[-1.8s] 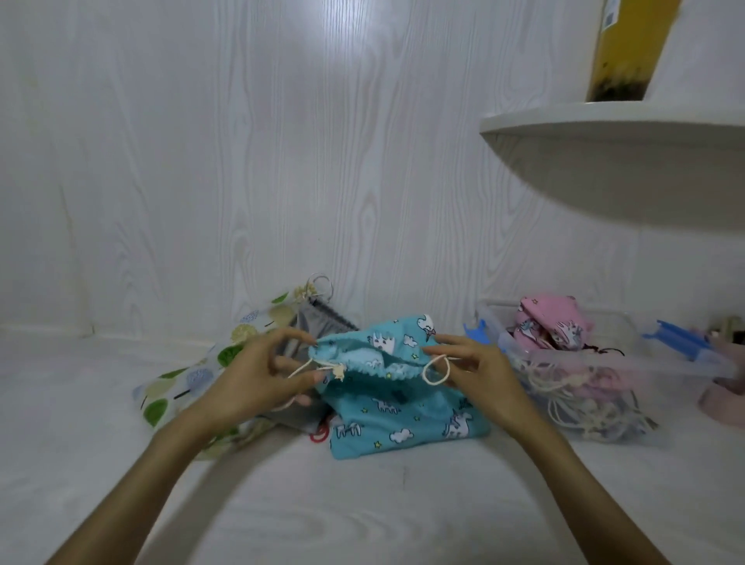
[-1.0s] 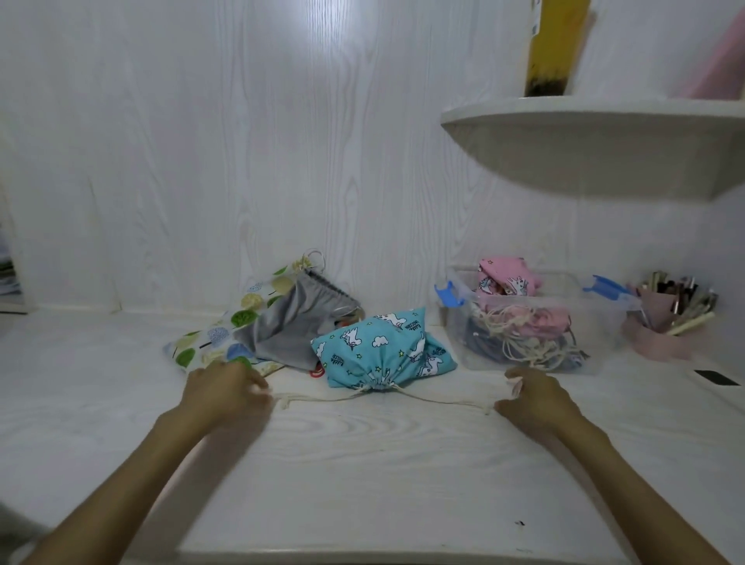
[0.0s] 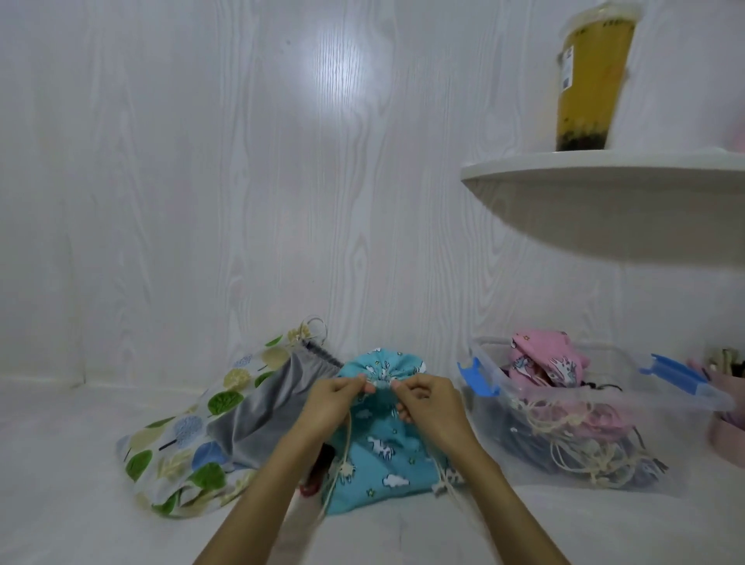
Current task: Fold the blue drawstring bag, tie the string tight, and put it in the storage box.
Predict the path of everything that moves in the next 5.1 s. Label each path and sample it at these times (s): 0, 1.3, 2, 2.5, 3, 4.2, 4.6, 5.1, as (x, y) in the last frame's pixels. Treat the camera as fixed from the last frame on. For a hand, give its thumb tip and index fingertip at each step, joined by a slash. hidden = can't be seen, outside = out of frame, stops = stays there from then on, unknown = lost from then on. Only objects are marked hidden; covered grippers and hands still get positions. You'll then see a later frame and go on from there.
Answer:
blue unicorn-print drawstring bag: (384, 437) (392, 437) (389, 439) (387, 431) (400, 455) (395, 439) stops
left hand: (364, 371)/(377, 389) (356, 350)/(343, 344) (358, 328)/(365, 335) (342, 307)/(355, 310) (429, 424)/(415, 443) (377, 344)/(392, 367) (375, 351)/(386, 366) (373, 363)/(375, 355)
right hand: (391, 380)/(392, 393) (393, 367)/(399, 352) (378, 360)/(377, 354) (366, 379)/(367, 390) (409, 326)/(423, 360) (454, 376)/(433, 317) (387, 366)/(389, 369) (365, 377)/(361, 363)

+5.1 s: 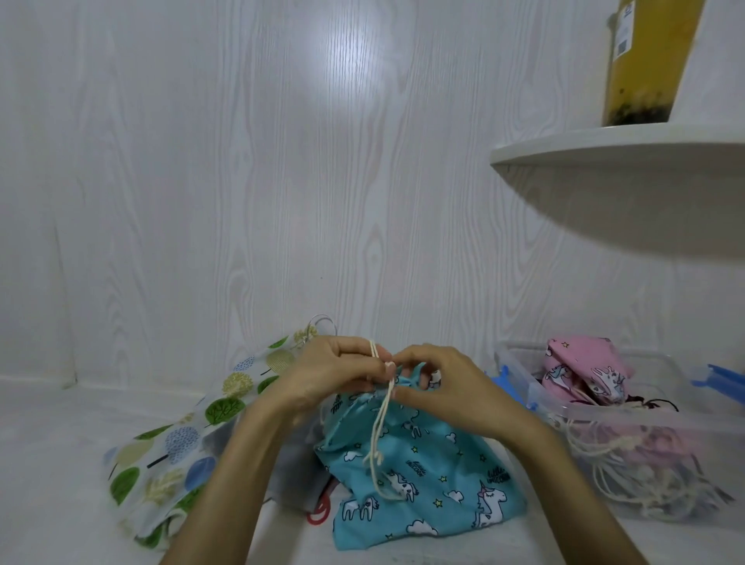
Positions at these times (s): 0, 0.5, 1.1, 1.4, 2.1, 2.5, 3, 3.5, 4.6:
blue unicorn-print drawstring bag: (417, 466) (418, 462) (415, 458) (417, 462) (413, 445) (413, 451) (416, 455) (423, 483) (415, 463)
left hand: (392, 376)/(395, 367) (402, 347)/(396, 343) (392, 346)/(394, 342) (395, 349)/(397, 344) (358, 312)/(365, 318) (354, 320)/(362, 329) (366, 303)/(387, 308) (456, 431)/(458, 435) (392, 345)/(412, 367)
right hand: (383, 392)/(378, 375) (403, 354)/(392, 359) (469, 331)/(468, 327) (500, 374)/(478, 314) (430, 335)/(435, 347) (428, 358)/(432, 376) (412, 372)/(412, 391) (439, 327)/(454, 371) (489, 361)/(471, 327)

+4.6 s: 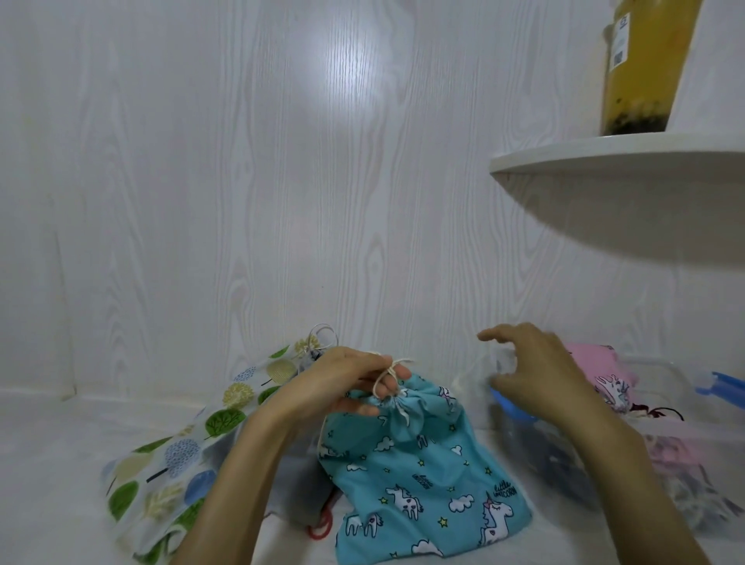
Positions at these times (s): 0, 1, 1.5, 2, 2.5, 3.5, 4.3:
blue unicorn-print drawstring bag: (419, 475) (420, 472) (421, 475) (423, 470) (421, 459) (427, 480) (434, 508)
left hand: (394, 355)/(415, 377) (398, 377)/(395, 373) (396, 368)/(389, 356) (408, 352)/(396, 346) (390, 329)/(385, 331) (389, 411)/(373, 420) (377, 525)/(382, 482)
right hand: (492, 370)/(473, 336) (416, 360)/(406, 363) (391, 379)/(396, 378) (404, 356)/(387, 359) (442, 339)/(446, 340) (442, 372)/(443, 381) (461, 539)/(417, 488)

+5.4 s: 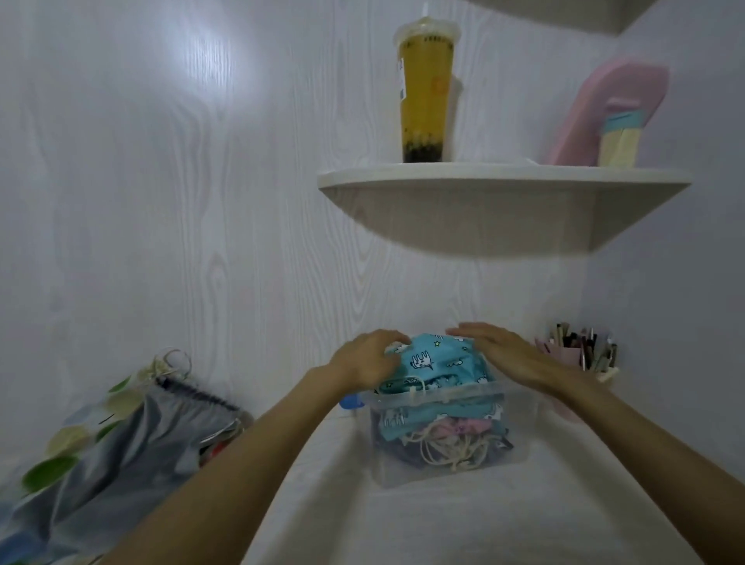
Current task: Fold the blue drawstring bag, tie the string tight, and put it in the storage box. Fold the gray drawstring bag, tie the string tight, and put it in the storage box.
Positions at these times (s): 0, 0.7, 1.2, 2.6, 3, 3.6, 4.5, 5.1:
gray drawstring bag: (134, 460) (134, 460) (146, 470) (183, 495) (184, 535) (185, 520) (179, 514) (185, 514)
left hand: (401, 353)/(409, 345) (279, 425)/(297, 406) (137, 457)/(133, 426) (128, 510)/(122, 521) outside outside outside outside
right hand: (463, 337)/(444, 334) (379, 382)/(367, 376) (199, 462)/(206, 437) (278, 509)/(259, 502) (286, 559)/(289, 554) (352, 480)/(378, 510) (210, 552)/outside (238, 539)/outside

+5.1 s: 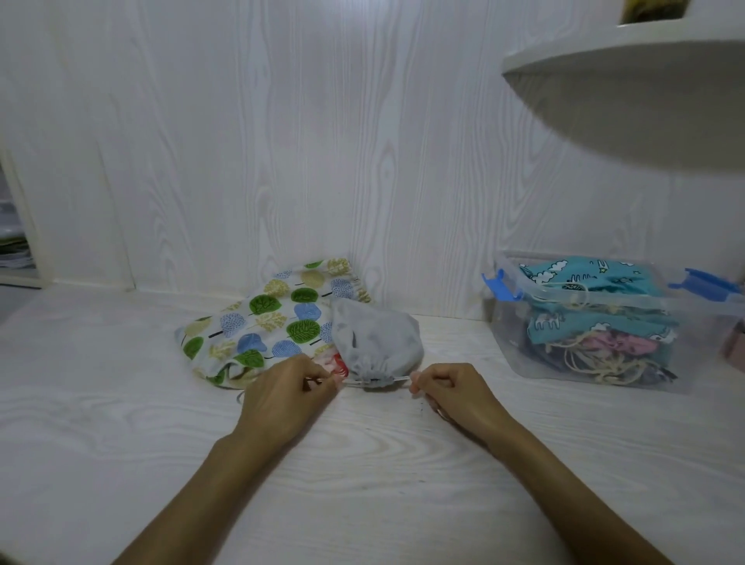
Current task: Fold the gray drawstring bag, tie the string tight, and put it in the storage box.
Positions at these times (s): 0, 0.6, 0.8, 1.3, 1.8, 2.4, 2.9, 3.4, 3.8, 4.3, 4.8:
gray drawstring bag: (375, 341) (376, 344) (377, 335) (385, 289) (377, 317) (393, 327) (387, 308) (393, 305) (389, 298) (384, 298) (382, 298)
left hand: (343, 375)/(337, 383) (355, 365)/(360, 387) (342, 332)/(351, 341) (334, 238)/(342, 235) (383, 263)/(391, 274) (423, 284)/(424, 310) (400, 251)/(414, 268) (410, 260)/(421, 272) (399, 255)/(407, 254) (402, 270)/(402, 261) (400, 255)/(401, 246)
right hand: (410, 372)/(408, 393) (394, 384)/(394, 407) (398, 363)/(397, 384) (419, 261)/(416, 274) (429, 296)/(435, 318) (411, 236)/(410, 235) (411, 278)/(406, 284) (434, 244)/(425, 251) (422, 278)/(414, 287) (403, 273)/(401, 274) (399, 266)/(395, 274)

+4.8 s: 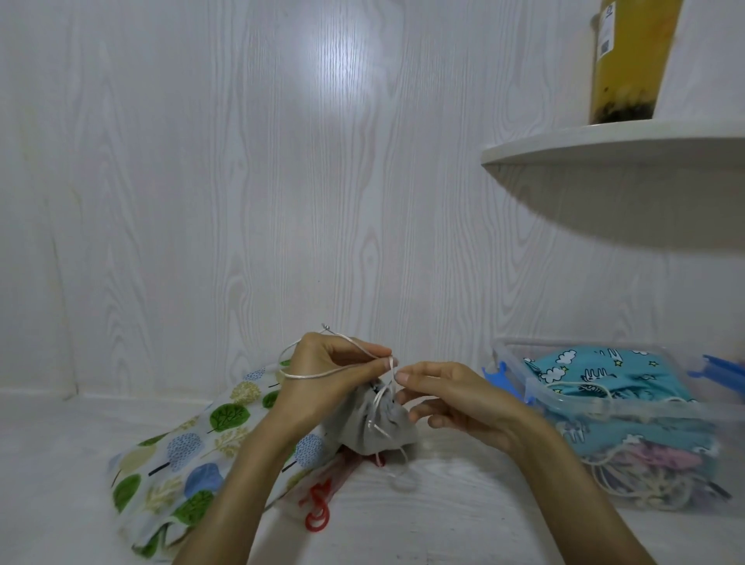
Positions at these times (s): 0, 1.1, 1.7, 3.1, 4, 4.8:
gray drawstring bag: (370, 419) (378, 405) (376, 439) (371, 436) (368, 441) (377, 440)
left hand: (390, 364)/(390, 352) (367, 358)/(369, 352) (369, 377)/(372, 382) (335, 330)/(335, 381) (403, 383)/(405, 365) (379, 351)/(396, 366)
right hand: (389, 378)/(384, 385) (464, 314)/(469, 338) (396, 396)/(414, 403) (389, 374)/(387, 373) (389, 345)/(386, 343) (387, 377)/(383, 378)

